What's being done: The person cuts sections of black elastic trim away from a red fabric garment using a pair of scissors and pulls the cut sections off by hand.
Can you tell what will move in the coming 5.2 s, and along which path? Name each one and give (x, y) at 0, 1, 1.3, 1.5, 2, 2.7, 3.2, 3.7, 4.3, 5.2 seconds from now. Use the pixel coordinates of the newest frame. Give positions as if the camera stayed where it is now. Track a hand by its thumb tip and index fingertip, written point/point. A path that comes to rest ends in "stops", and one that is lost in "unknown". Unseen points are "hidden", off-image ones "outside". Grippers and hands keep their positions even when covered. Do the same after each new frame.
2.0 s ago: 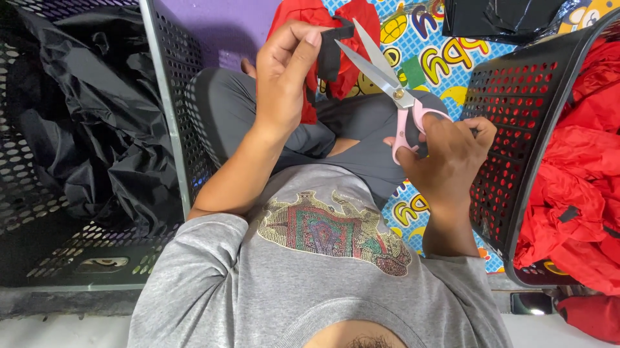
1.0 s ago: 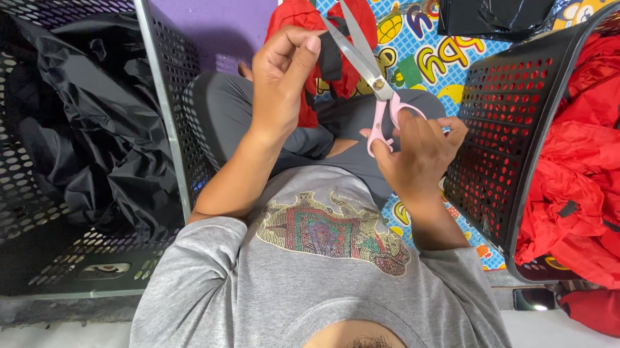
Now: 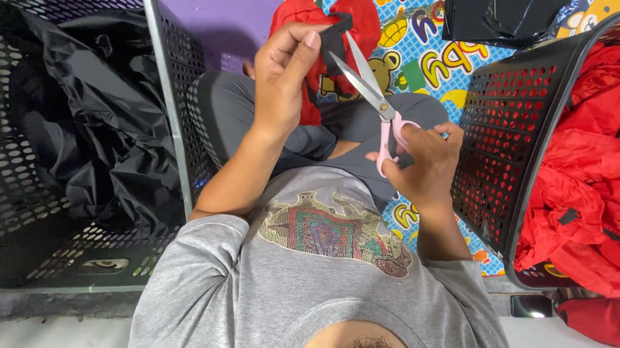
pink-handled scissors: (384, 107) (381, 91) (382, 93) (383, 93) (385, 93) (380, 89) (384, 91) (426, 68) (500, 36) (413, 76)
red fabric garment with black elastic trim: (325, 48) (331, 53) (327, 51) (328, 51) (334, 52) (335, 57) (333, 54) (333, 55) (339, 62) (326, 63)
left hand: (313, 40)/(329, 33) (320, 48)/(335, 38) (320, 48)/(334, 39) (319, 49)/(333, 40) (324, 49)/(339, 40) (331, 59)/(339, 54) (329, 55)/(338, 48) (345, 68)/(345, 52) (346, 79)/(352, 65) (332, 63)/(327, 52)
right hand: (372, 150)/(394, 139) (378, 130)/(400, 131) (378, 129)/(400, 132) (379, 127)/(401, 134) (379, 127)/(397, 134) (372, 124)/(395, 121) (371, 131)/(397, 119) (376, 120)/(412, 96) (410, 59)/(443, 52) (384, 132)/(404, 100)

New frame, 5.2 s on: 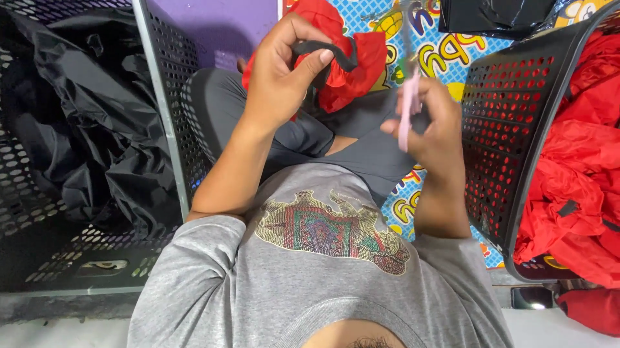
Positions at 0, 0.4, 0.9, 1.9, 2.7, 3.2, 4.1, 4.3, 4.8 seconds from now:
pink-handled scissors: (411, 70) (383, 98) (382, 94) (385, 91) (427, 45) (440, 46) (496, 55) (468, 61) (439, 58)
red fabric garment with black elastic trim: (322, 58) (304, 59) (298, 60) (300, 62) (320, 55) (332, 43) (364, 44) (349, 39) (375, 43)
left hand: (328, 58)/(323, 47) (329, 62)/(311, 36) (318, 71)/(309, 40) (325, 73)/(312, 40) (350, 85)/(348, 72) (349, 64)/(332, 74) (279, 24)/(289, 40) (337, 58)/(358, 38) (345, 52)/(346, 19)
right hand: (382, 128)/(402, 95) (383, 152)/(394, 123) (383, 142)/(398, 123) (386, 133)/(404, 120) (368, 96)/(401, 69) (375, 84)/(408, 66) (413, 66)/(444, 65) (393, 70)/(422, 67) (369, 80)/(398, 71)

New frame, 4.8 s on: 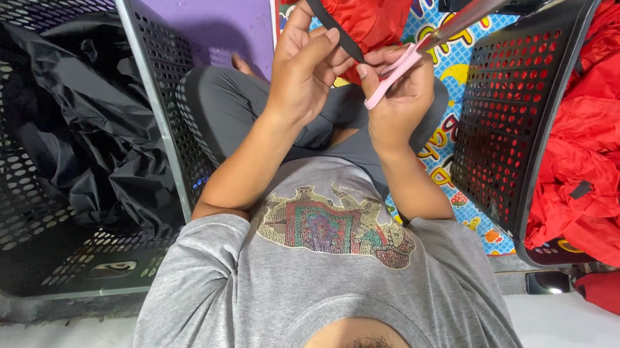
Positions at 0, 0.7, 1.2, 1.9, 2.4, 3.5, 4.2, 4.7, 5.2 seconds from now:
pink-handled scissors: (431, 41) (416, 37) (438, 35) (426, 18) (442, 20) (486, 21) (447, 17) (405, 37) (394, 43)
red fabric garment with black elastic trim: (363, 29) (344, 35) (354, 38) (346, 38) (347, 42) (345, 44) (298, 35) (298, 26) (314, 17)
left hand: (333, 41)/(332, 6) (343, 51)/(324, 3) (341, 62)/(325, 2) (344, 67)/(326, 8) (345, 71)/(330, 9) (252, 10)/outside (236, 12)/outside (258, 13)/outside (300, 28)/(296, 17)
right hand: (360, 69)/(388, 57) (355, 78)/(377, 63) (363, 71)/(392, 54) (364, 59)/(385, 44) (370, 62)/(393, 47) (399, 62)/(422, 51) (438, 60)/(454, 45) (414, 68)/(426, 52) (369, 44)/(389, 26)

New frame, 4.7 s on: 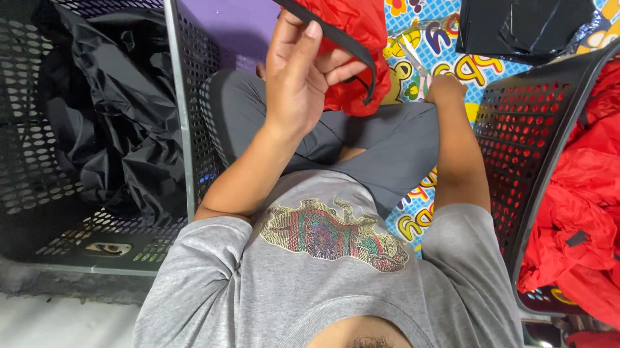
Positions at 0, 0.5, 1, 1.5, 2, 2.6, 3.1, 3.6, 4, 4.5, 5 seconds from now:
red fabric garment with black elastic trim: (344, 48) (358, 43) (344, 73) (366, 67) (384, 87) (377, 77) (378, 73) (377, 81) (376, 76) (376, 75) (384, 85)
left hand: (311, 32)/(319, 12) (344, 50)/(342, 41) (337, 106)/(337, 97) (375, 80)/(375, 66) (374, 76)/(368, 75) (348, 44)/(347, 37) (337, 35)/(355, 26) (348, 49)/(354, 41) (342, 32)/(341, 30) (336, 17)/(332, 20) (381, 62)/(380, 57)
right hand: (427, 101)/(440, 88) (397, 72)/(418, 60) (404, 73)/(407, 68) (395, 87)/(394, 78) (396, 84)/(400, 70) (427, 76)/(423, 64) (434, 73)/(431, 61) (435, 73)/(435, 65) (436, 67)/(439, 66) (446, 63)/(447, 64) (398, 80)/(402, 67)

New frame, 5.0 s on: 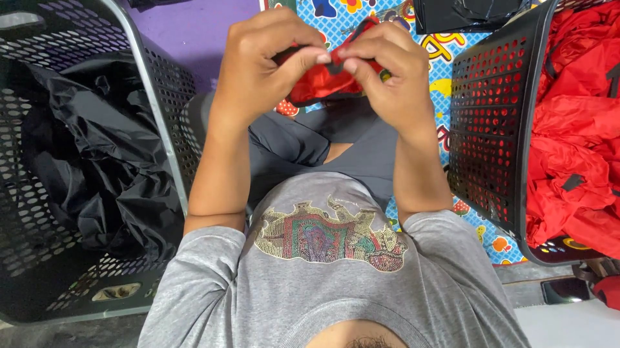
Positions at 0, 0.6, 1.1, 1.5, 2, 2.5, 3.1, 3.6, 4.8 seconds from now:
red fabric garment with black elastic trim: (331, 73) (338, 62) (326, 64) (331, 67) (344, 62) (341, 59) (349, 57) (348, 52) (345, 53)
left hand: (320, 52)/(317, 46) (290, 32)/(294, 22) (272, 23)/(283, 31) (295, 49)/(290, 41) (323, 68)/(314, 59) (287, 37)/(285, 35) (303, 34)/(303, 40) (301, 42)/(303, 37) (293, 28)/(285, 20)
right hand: (346, 66)/(346, 52) (385, 41)/(384, 37) (385, 47)/(384, 43) (386, 51)/(384, 46) (369, 60)/(372, 47) (404, 57)/(414, 62) (409, 57)/(406, 48) (410, 48)/(411, 35) (401, 62)/(411, 54)

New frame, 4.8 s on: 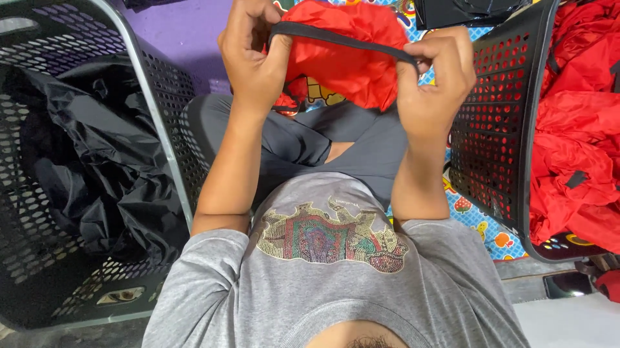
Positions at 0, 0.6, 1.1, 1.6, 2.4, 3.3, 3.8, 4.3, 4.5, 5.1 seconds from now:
red fabric garment with black elastic trim: (339, 53) (348, 65) (354, 54) (358, 49) (345, 60) (345, 77) (352, 83) (337, 56) (306, 50) (340, 58)
left hand: (287, 30)/(278, 22) (318, 39)/(315, 27) (328, 41)/(329, 26) (272, 31)/(268, 27) (267, 35)/(252, 27) (240, 23)/(236, 21) (274, 42)/(269, 39) (314, 49)/(319, 38) (336, 63)/(341, 53) (311, 50)/(310, 50)
right hand: (396, 61)/(405, 52) (399, 52)/(403, 37) (416, 43)/(421, 32) (446, 42)/(444, 40) (430, 48)/(438, 42) (461, 43)/(459, 42) (452, 39)/(449, 39) (381, 60)/(406, 27) (369, 64)/(364, 51) (382, 59)/(392, 30)

